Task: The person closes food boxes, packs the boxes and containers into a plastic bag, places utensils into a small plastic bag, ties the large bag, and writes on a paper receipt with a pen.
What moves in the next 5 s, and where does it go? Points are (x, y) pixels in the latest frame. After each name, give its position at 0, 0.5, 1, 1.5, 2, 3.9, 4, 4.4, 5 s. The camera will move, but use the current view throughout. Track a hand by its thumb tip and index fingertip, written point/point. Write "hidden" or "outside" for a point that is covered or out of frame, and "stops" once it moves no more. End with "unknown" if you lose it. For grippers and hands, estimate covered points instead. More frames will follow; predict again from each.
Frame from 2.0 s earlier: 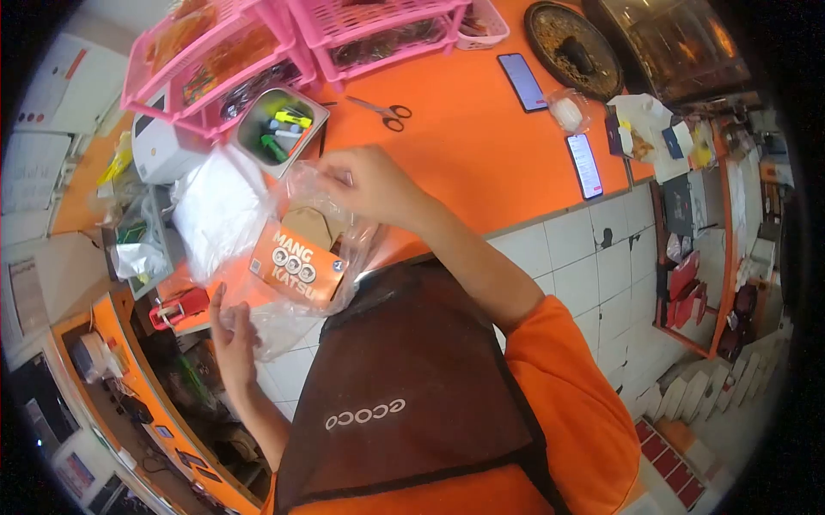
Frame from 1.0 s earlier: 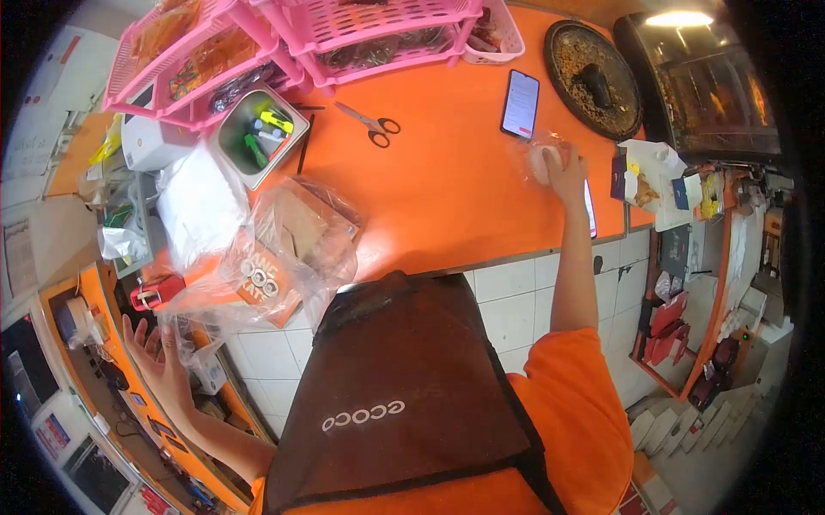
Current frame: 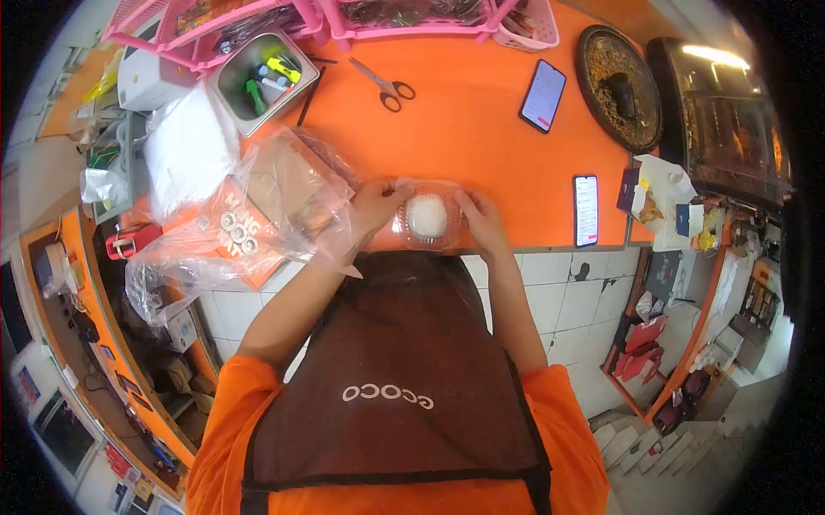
clear plastic rice container: (427, 215) (422, 246) (358, 329) (74, 414) (187, 257) (226, 232) stops
large clear plastic carrier bag: (264, 219) (264, 219) (264, 219) (264, 219) (235, 231) (189, 243) stops
left hand: (413, 188)/(410, 192) (417, 220)/(410, 221) (381, 256)/(393, 256) (114, 317)/(75, 310) (137, 305)/(122, 267) (118, 261)/(116, 247) (123, 263)/(121, 253) (105, 261)/(102, 256) (112, 254)/(109, 246)
right hand: (453, 196)/(451, 191) (459, 221)/(448, 228) (501, 256)/(461, 217) (93, 320)/(99, 287) (233, 213)/(235, 211) (188, 276)/(194, 265) (203, 383)/(208, 390) (124, 256)/(125, 246) (122, 245)/(122, 241)

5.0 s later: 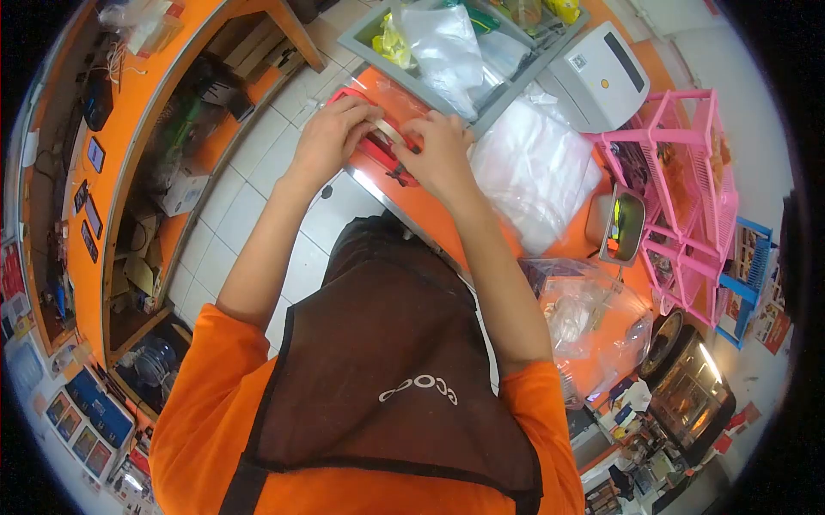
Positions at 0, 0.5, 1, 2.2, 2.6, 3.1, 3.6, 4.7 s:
large clear plastic carrier bag: (590, 324) (590, 324) (590, 324) (590, 324) (590, 324) (590, 324) (590, 324) (582, 356)
strip of clear tape: hidden hidden hidden (409, 142) (443, 184) (410, 203) hidden (605, 365)
left hand: (369, 129)/(377, 115) (376, 138)/(386, 125) (376, 134)/(379, 127) (406, 144)/(411, 133) (413, 187)/(431, 166) (417, 196)/(431, 175) (495, 229)/(524, 207) (538, 383)/(557, 373)
right hand: (400, 145)/(403, 138) (394, 146)/(396, 144) (395, 146)/(397, 143) (406, 146)/(416, 150) (455, 192)/(451, 196) (418, 202)/(414, 205) (560, 441)/(566, 433) (605, 372)/(603, 371)

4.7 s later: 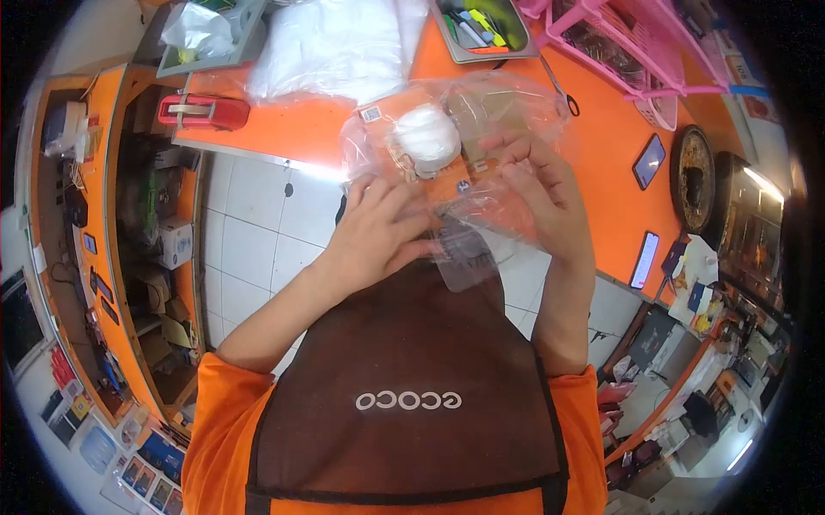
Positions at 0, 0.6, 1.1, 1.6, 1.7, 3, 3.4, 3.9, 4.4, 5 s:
clear plastic rice container: (425, 138) (425, 138) (435, 186) (440, 182) (438, 190) (449, 212) stops
large clear plastic carrier bag: (451, 167) (456, 150) (438, 149) stops
strip of clear tape: (496, 157) (520, 143) (476, 142) (436, 126) (431, 135) (433, 156) stops
left hand: (422, 247)/(434, 217) (405, 222)/(399, 207) (397, 168)/(390, 118) (411, 141)/(396, 110) (413, 139)/(406, 111) (425, 158)/(419, 136) (426, 157)/(414, 137) (424, 159)/(416, 135) (431, 165)/(437, 151) (427, 164)/(429, 162)
right hand: (507, 172)/(503, 171) (546, 151)/(533, 150) (491, 159)/(483, 157) (457, 138)/(443, 129) (453, 145)/(441, 139) (441, 153)/(451, 148) (447, 145)/(452, 148) (446, 144)/(448, 147) (449, 158)/(454, 163) (443, 158)/(442, 164)

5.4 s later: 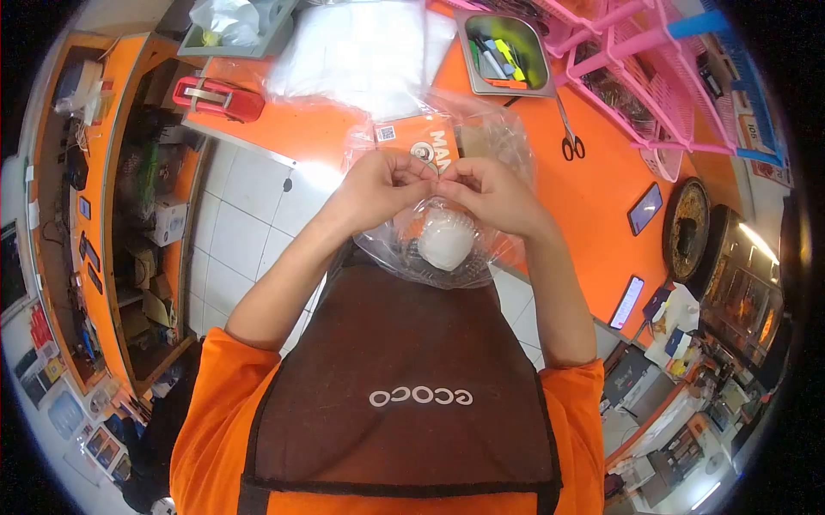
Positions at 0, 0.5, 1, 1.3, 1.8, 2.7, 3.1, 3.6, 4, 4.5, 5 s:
clear plastic rice container: (446, 239) (439, 182) (440, 179) (440, 179) (440, 179) (440, 179) hidden hidden hidden hidden hidden
large clear plastic carrier bag: (443, 183) (443, 183) (459, 183) (472, 178) (303, 128) stops
small clear plastic bag: hidden hidden hidden hidden (224, 11) (214, 5) (218, 7) (220, 5) (221, 0) outside outside
left hand: (431, 188)/(430, 183) (404, 140)/(399, 127) (330, 257)/(317, 212) (363, 323)/(334, 257) (210, 11)/(198, 5) (206, 6)/outside (208, 4)/outside (210, 8)/(208, 1) (217, 8)/outside (209, 9)/outside (209, 12)/outside
right hand: (442, 187)/(439, 194) (474, 164)/(469, 136) (613, 185)/(622, 139) (690, 199)/(700, 133) (749, 278)/(728, 255) outside (232, 3)/outside outside outside outside outside

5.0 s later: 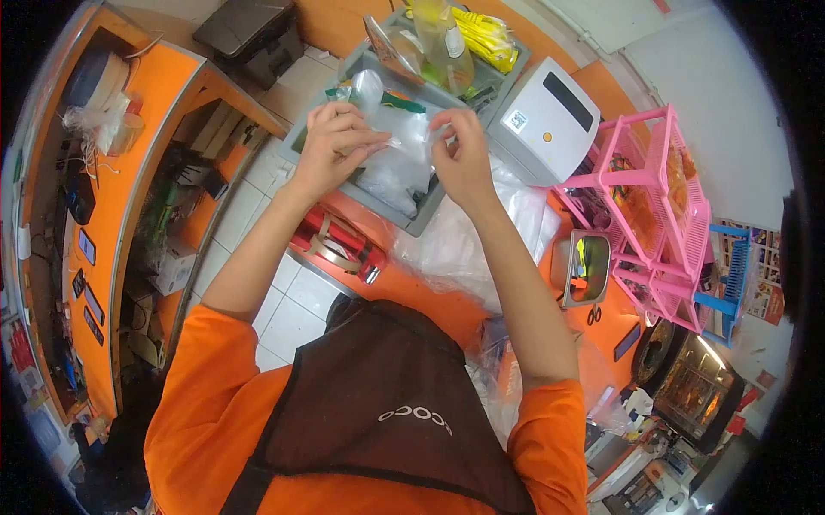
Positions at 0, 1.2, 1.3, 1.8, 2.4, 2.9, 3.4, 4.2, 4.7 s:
small clear plastic bag: (402, 135) (403, 136) (402, 135) (394, 138) (393, 138) (391, 131) (390, 132) (609, 332) (638, 454)
left hand: (372, 150)/(386, 137) (387, 152)/(385, 142) (381, 151)/(384, 139) (375, 148)/(385, 129) (378, 152)/(390, 119) (377, 150)/(384, 135) (358, 132)/(358, 122) (615, 375)/(677, 261) (644, 475)/(711, 403)
right hand: (424, 141)/(426, 132) (428, 141)/(439, 136) (426, 143)/(435, 136) (418, 147)/(423, 138) (407, 144)/(417, 141) (402, 150)/(413, 145) (421, 137)/(435, 119) (658, 322)/(673, 280) (617, 458)/(642, 453)

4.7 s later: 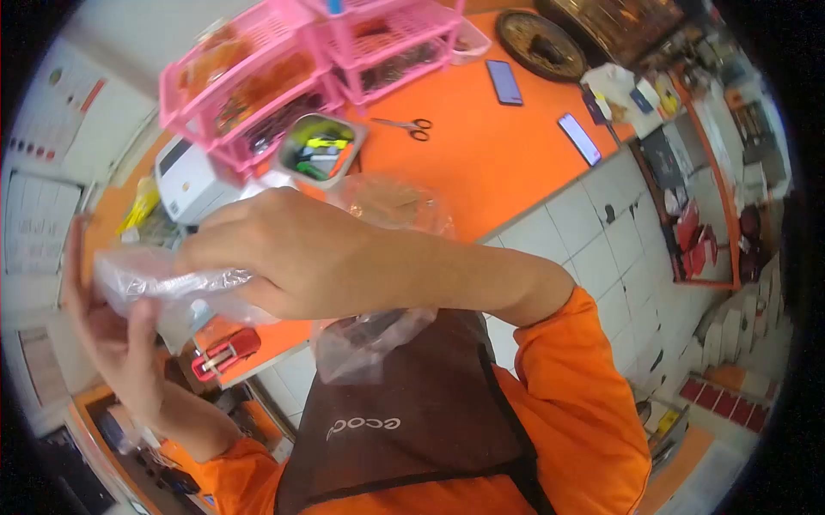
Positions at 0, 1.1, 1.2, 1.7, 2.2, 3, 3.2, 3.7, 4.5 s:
large clear plastic carrier bag: (387, 232) (387, 232) (387, 232) (404, 250) (502, 202) (511, 202) (512, 203) (502, 194) (517, 186)
small clear plastic bag: (174, 283) (386, 158) (375, 215) (398, 193) (454, 209) (441, 207) (444, 207) (454, 209) (471, 211)
left hand: (146, 307)/(80, 223) (354, 310)/(324, 275) (365, 325)/(329, 287) (304, 304)/(294, 283) (419, 214)/(431, 194) (426, 169)/(420, 167) (428, 168)/(420, 168) (414, 160)/(407, 163) (418, 167)/(412, 167)
right hand: (234, 293)/(181, 270) (400, 133)/(367, 116) (383, 222)/(346, 214) (419, 249)/(410, 244) (446, 262)/(437, 254) (428, 240)/(417, 230) (430, 233)/(424, 229) (498, 209)/(490, 192) (552, 132)/(558, 131)

